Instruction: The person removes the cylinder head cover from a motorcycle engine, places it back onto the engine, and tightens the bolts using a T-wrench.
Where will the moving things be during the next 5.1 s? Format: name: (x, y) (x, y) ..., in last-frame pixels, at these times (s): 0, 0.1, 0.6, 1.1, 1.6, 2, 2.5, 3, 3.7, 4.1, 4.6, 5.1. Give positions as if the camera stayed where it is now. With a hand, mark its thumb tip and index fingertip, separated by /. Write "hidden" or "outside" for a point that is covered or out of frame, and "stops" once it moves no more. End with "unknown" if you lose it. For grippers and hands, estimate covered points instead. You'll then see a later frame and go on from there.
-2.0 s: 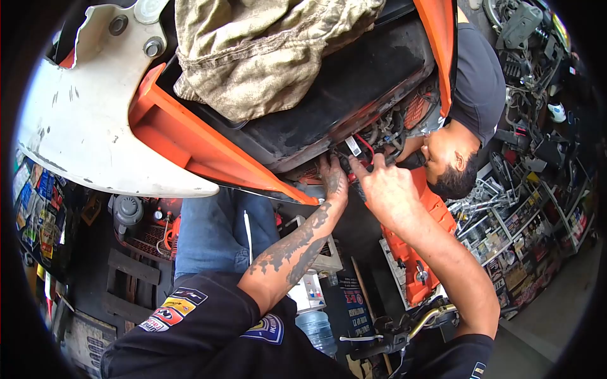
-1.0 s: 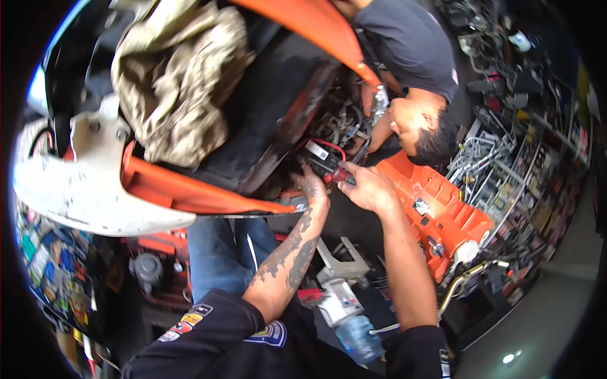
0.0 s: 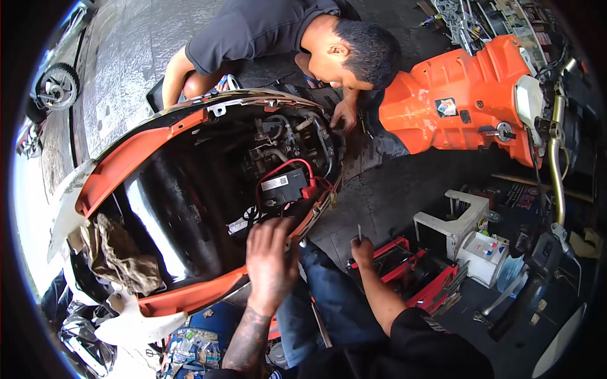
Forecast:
black-handled screwdriver: (359, 239) (359, 233) (358, 204) (369, 196) (368, 184) (394, 182) (389, 188) (374, 181) (355, 171) (355, 171) (355, 171) hidden
left hand: (292, 240)/(291, 221) (322, 250)/(324, 233) (311, 256)/(310, 252) (291, 243)/(287, 240) (290, 234)/(286, 228) (300, 226)/(301, 225) (294, 225)/(287, 222) (288, 234)/(288, 225) (292, 224)/(286, 221) (293, 224)/(285, 221) (288, 225)/(282, 222) (284, 232)/(284, 221)
right hand: (353, 237)/(358, 238) (353, 230)/(355, 232) (355, 194)/(349, 194) (373, 184)/(365, 184) (374, 170)/(367, 171) (402, 180)/(396, 171) (390, 181)/(383, 183) (360, 181)/(363, 178) (353, 175)/(358, 167) (356, 178)/(362, 170) (396, 178)/(390, 177) (384, 151)/(379, 155)

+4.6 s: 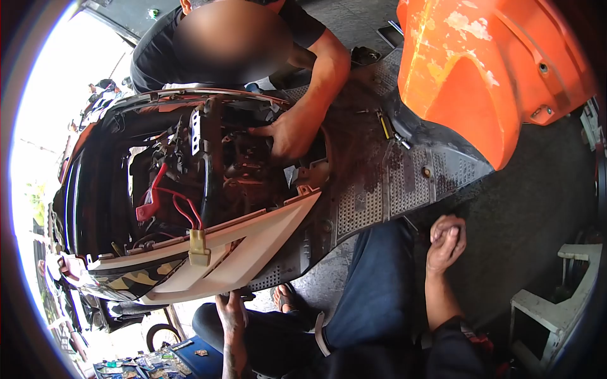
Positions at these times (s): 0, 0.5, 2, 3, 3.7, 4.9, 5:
right hand: (455, 227)/(443, 226) (422, 165)/(418, 178) (415, 159)/(414, 170) stops

